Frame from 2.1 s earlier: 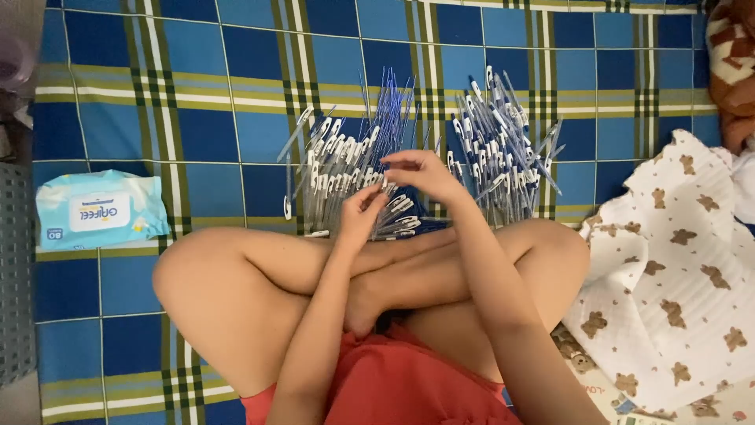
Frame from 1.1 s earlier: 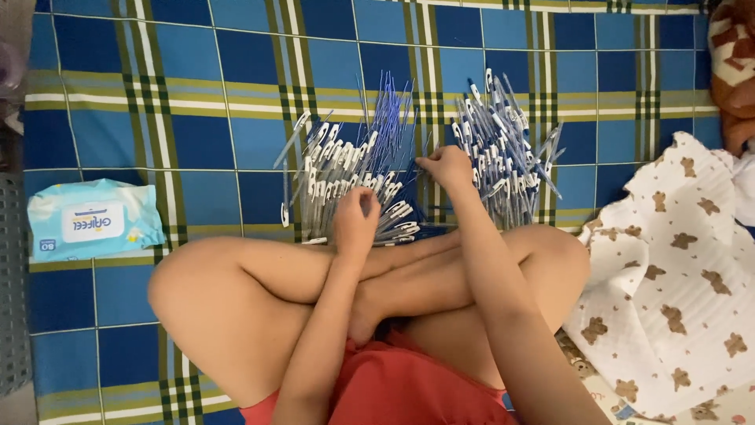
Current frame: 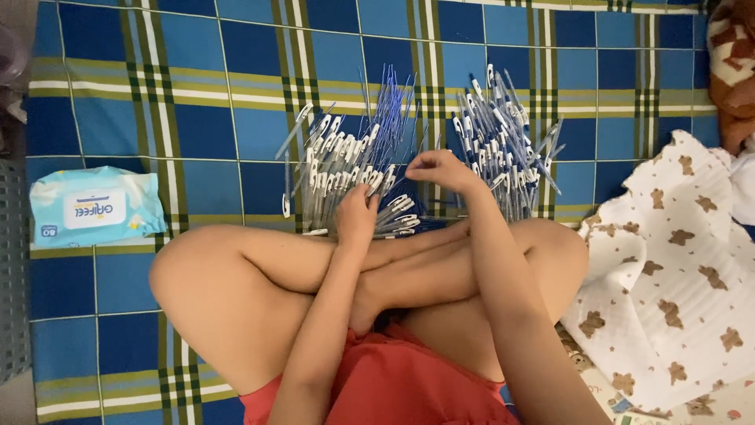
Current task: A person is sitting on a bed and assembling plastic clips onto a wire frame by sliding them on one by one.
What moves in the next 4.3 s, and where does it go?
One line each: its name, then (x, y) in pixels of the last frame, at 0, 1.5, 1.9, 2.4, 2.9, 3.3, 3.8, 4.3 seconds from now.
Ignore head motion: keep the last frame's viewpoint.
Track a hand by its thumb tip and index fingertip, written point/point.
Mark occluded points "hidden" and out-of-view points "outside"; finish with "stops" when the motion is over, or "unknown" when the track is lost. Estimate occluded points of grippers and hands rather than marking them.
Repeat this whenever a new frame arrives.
clear pen barrel with white clip: (373, 188) (390, 185) (390, 191) (393, 197) (384, 185) stops
thin blue pen refill: (399, 179) (403, 173) (403, 178) (400, 185) (405, 166) (408, 158) stops
left hand: (375, 193)/(370, 194) (396, 197)/(385, 187) (393, 211)/(385, 191) (391, 211)/(388, 198) (380, 184)/(382, 179) stops
right hand: (405, 176)/(406, 174) (412, 171)/(406, 167) (408, 178)/(403, 174) (402, 182)/(400, 176) (422, 148)/(424, 129) (423, 141)/(429, 119) (424, 139)/(427, 118) (414, 150)/(415, 145)

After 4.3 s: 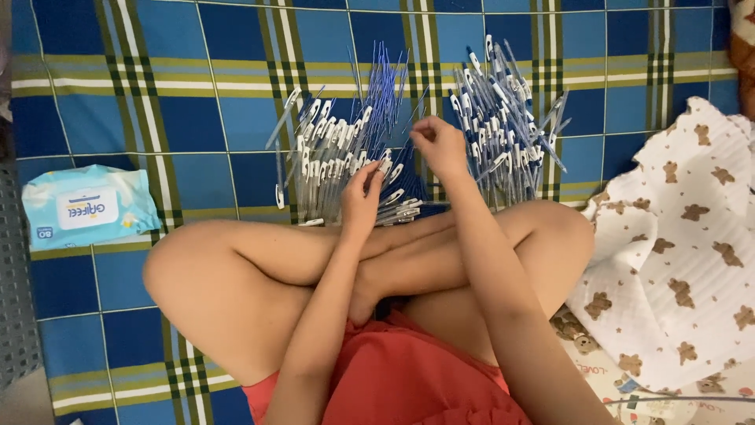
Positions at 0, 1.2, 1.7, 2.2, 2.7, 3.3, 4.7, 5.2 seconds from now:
clear pen barrel with white clip: (382, 169) (383, 169) (384, 170) (484, 110) hidden hidden hidden hidden
thin blue pen refill: (403, 143) (392, 155) (388, 163) hidden hidden hidden hidden hidden
clear pen barrel with white clip: hidden hidden hidden hidden hidden (362, 174) (382, 172) (384, 174)
thin blue pen refill: hidden hidden hidden hidden hidden (404, 100) (398, 150) (397, 153)
left hand: (379, 170)/(379, 161) (380, 171)/(381, 162) (379, 171)/(382, 163) (352, 173)/(347, 162) (343, 179)/(334, 169) (373, 170)/(368, 165) (385, 179)/(381, 167) (385, 180)/(382, 169)
right hand: (411, 134)/(411, 128) (396, 140)/(403, 147) (382, 150)/(391, 162) (465, 123)/(471, 117) (425, 95)/(425, 84) (407, 94)/(413, 78) (406, 156)/(409, 149) (406, 142)/(401, 134)

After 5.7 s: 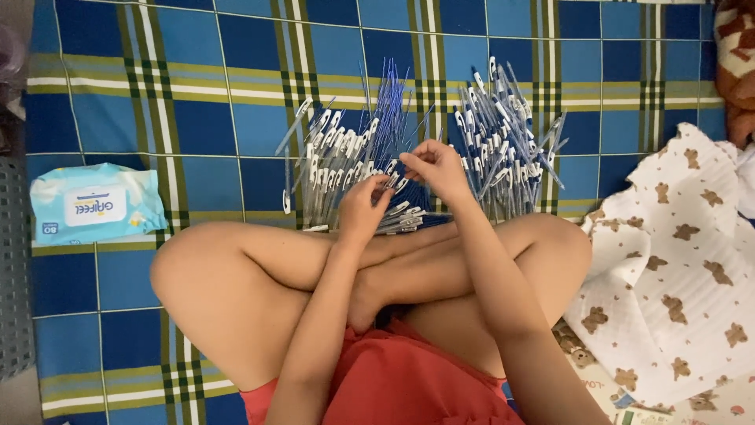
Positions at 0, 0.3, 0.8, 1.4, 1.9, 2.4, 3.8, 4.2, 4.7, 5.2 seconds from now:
clear pen barrel with white clip: (390, 182) (391, 182) (390, 181) (506, 129) hidden hidden hidden hidden hidden hidden
clear pen barrel with white clip: hidden hidden hidden hidden (356, 188) (374, 176) (389, 182) stops
thin blue pen refill: hidden hidden hidden hidden hidden (400, 115) (411, 166) (412, 164) (403, 175) (399, 173)
left hand: (391, 188)/(387, 178) (389, 185)/(389, 178) (389, 185)/(390, 179) (362, 181)/(353, 176) (362, 179)/(355, 180) (376, 174)/(371, 174) (391, 185)/(387, 179) stops
right hand: (402, 156)/(410, 158) (405, 158)/(398, 153) (396, 167)/(385, 161) (500, 134)/(502, 122) (413, 115)/(409, 108) (402, 116)/(404, 106) (412, 168)/(415, 168) (419, 172)/(420, 166) (403, 174)/(403, 173) (406, 160)/(394, 158)

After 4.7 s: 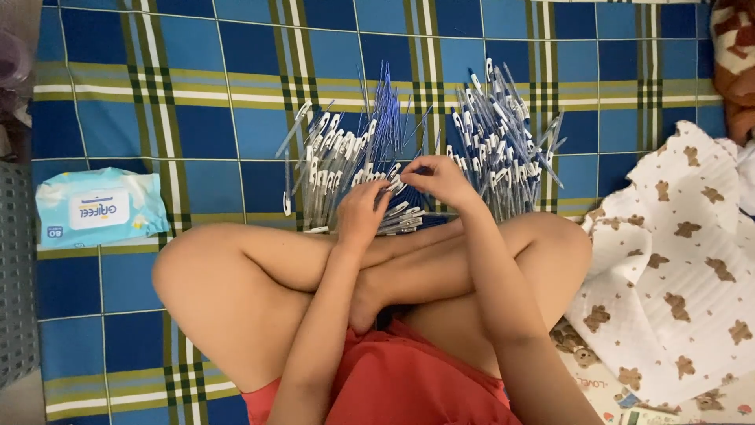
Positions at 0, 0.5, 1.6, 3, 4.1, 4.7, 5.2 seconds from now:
clear pen barrel with white clip: (390, 187) (391, 186) (389, 183) (533, 127) hidden hidden hidden
clear pen barrel with white clip: hidden hidden hidden hidden (374, 164) (392, 179) (386, 177)
thin blue pen refill: hidden hidden hidden hidden (402, 145) (418, 162) (415, 164)
left hand: (390, 190)/(388, 183) (390, 190)/(387, 185) (388, 186)/(386, 180) (371, 176)/(364, 169) (363, 181)/(365, 171) (373, 196)/(383, 185) (371, 196)/(383, 185)
right hand: (401, 176)/(401, 175) (404, 163)/(392, 161) (417, 147)/(411, 145) (522, 129)/(534, 119) (404, 146)/(407, 133) (427, 157)/(441, 139) (434, 154)/(438, 148)

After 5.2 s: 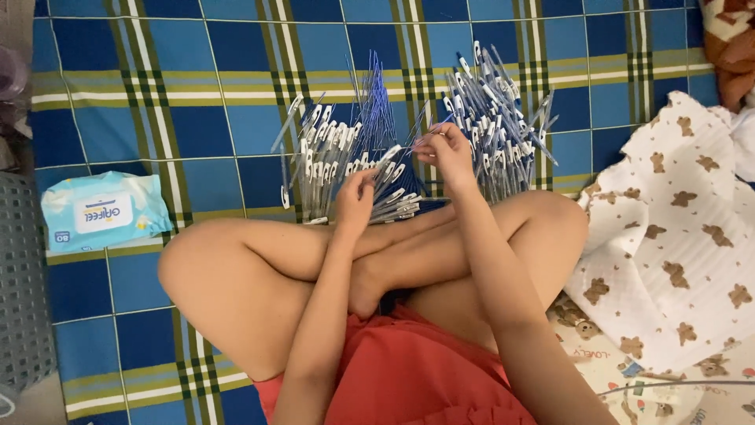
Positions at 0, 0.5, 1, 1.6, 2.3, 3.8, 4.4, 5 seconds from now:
clear pen barrel with white clip: (380, 164) (360, 157) (350, 177) (368, 192) (371, 192) (378, 198) stops
thin blue pen refill: (408, 149) (411, 148) (394, 149) (395, 166) (390, 162) (409, 186) (406, 182) (413, 182)
left hand: (366, 184)/(378, 172) (362, 162)/(364, 187) (350, 187)/(358, 179) (371, 195)/(376, 191) (373, 198)/(380, 196) (375, 197)/(378, 193) stops
right hand: (426, 138)/(430, 132) (412, 139)/(412, 147) (400, 151)/(404, 157) (399, 157)/(402, 160) (397, 157)/(403, 161) (417, 174)/(418, 178) (412, 179)/(413, 175) (420, 176)/(425, 175)

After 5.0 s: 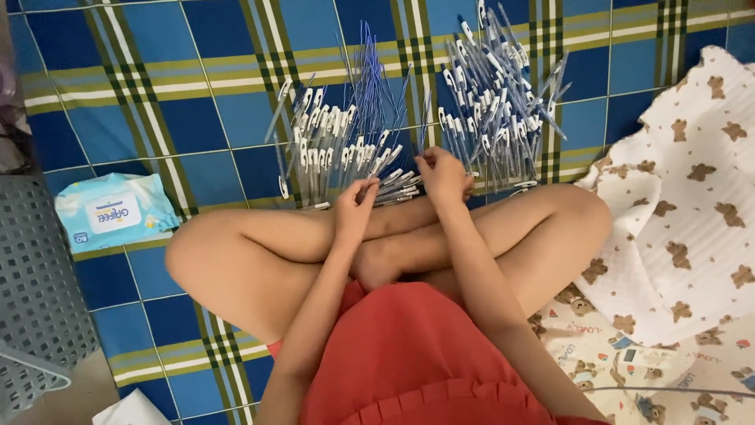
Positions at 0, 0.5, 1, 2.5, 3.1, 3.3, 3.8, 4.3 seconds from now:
thin blue pen refill: (410, 165) (403, 162) (388, 178) (386, 180) (405, 166) (400, 165) (407, 160) (402, 153)
right hand: (417, 159)/(423, 157) (406, 156)/(410, 156) (382, 183)/(386, 185) (381, 179)/(387, 182) (417, 150)/(453, 120) (397, 161)/(406, 148) (415, 153)/(418, 150) (414, 144)/(410, 135)

